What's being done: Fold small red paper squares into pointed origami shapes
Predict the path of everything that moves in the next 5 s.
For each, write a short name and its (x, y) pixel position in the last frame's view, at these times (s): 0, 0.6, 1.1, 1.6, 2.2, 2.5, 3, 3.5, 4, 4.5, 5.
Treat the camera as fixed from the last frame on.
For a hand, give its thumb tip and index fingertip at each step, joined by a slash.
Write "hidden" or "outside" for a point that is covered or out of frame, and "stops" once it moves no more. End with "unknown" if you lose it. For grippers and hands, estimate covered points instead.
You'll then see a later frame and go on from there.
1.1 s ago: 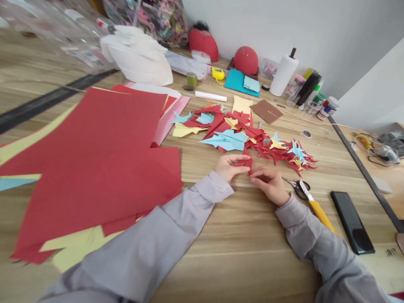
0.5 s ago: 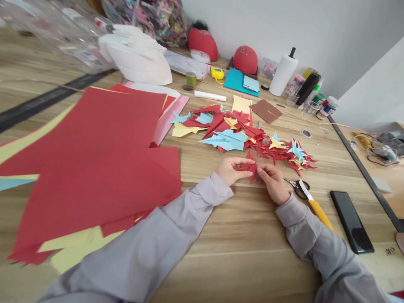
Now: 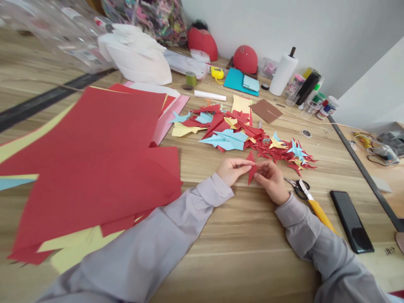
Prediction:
left hand: (253, 167)/(255, 164) (253, 171)/(257, 163) (253, 171)/(257, 165) (257, 171)/(257, 166) (259, 173)/(255, 158) (258, 172)/(254, 162) (258, 172)/(253, 163) (257, 172)/(252, 162) stops

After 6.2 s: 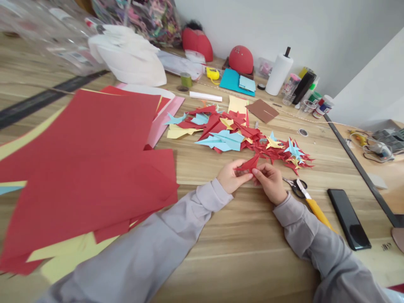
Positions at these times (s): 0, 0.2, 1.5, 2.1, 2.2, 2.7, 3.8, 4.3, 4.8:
left hand: (257, 177)/(255, 167) (255, 172)/(253, 165) (251, 169)/(252, 163) (251, 170)/(249, 167) (251, 170)/(249, 166) (251, 168)/(248, 166) (252, 171)/(250, 164) (249, 168)/(247, 160) (249, 167)/(246, 159)

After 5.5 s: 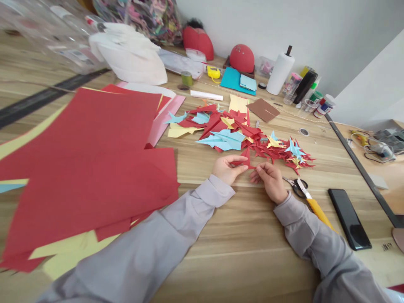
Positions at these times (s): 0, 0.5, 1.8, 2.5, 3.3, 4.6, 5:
small red origami piece: (246, 162) (247, 162) (250, 163) (251, 162) (251, 163) (256, 166) (258, 166)
left hand: (250, 167)/(247, 159) (250, 168)/(248, 160) (253, 171)/(251, 167) (253, 171)/(251, 167) (254, 170)/(250, 169) (251, 166)/(251, 163) (254, 176)/(252, 162)
right hand: (257, 167)/(256, 172) (252, 170)/(253, 174) (250, 175)/(250, 179) (252, 172)/(251, 178) (248, 175)/(251, 180) (257, 167)/(253, 170) (257, 166)/(251, 170)

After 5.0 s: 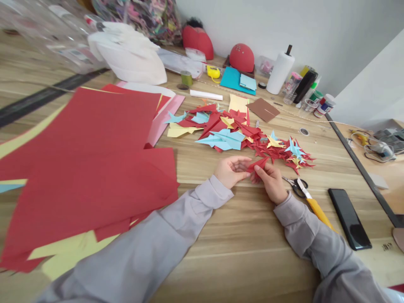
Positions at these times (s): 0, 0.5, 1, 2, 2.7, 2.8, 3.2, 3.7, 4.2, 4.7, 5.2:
left hand: (254, 176)/(252, 161) (254, 175)/(251, 166) (254, 167)/(253, 165) (252, 173)/(260, 170) (253, 171)/(254, 171) (254, 171)/(253, 171) (255, 170)/(246, 166) (254, 167)/(248, 166) (256, 169)/(253, 166) (253, 163)/(251, 171) (255, 169)/(251, 167)
right hand: (256, 166)/(251, 170) (257, 167)/(253, 172) (258, 165)/(255, 172) (257, 166)/(257, 174) (257, 169)/(256, 174) (256, 169)/(254, 175) (252, 173)/(252, 174) stops

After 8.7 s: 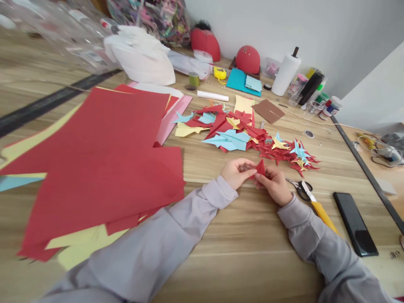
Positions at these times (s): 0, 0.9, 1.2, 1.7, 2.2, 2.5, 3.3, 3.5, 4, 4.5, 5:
small red origami piece: (260, 169) (262, 167) (261, 167) (257, 161) stops
left hand: (259, 171)/(256, 167) (258, 170)/(256, 166) (257, 168)/(255, 161) (255, 167)/(253, 158) (253, 162)/(248, 156) (253, 163)/(250, 159) (252, 161)/(250, 154) (251, 160)/(248, 156) (254, 163)/(253, 154) (252, 163)/(250, 160) (253, 162)/(249, 155)
right hand: (255, 174)/(255, 177) (259, 170)/(258, 174) (259, 170)/(257, 172) (258, 160)/(257, 164) (255, 159)/(254, 163) stops

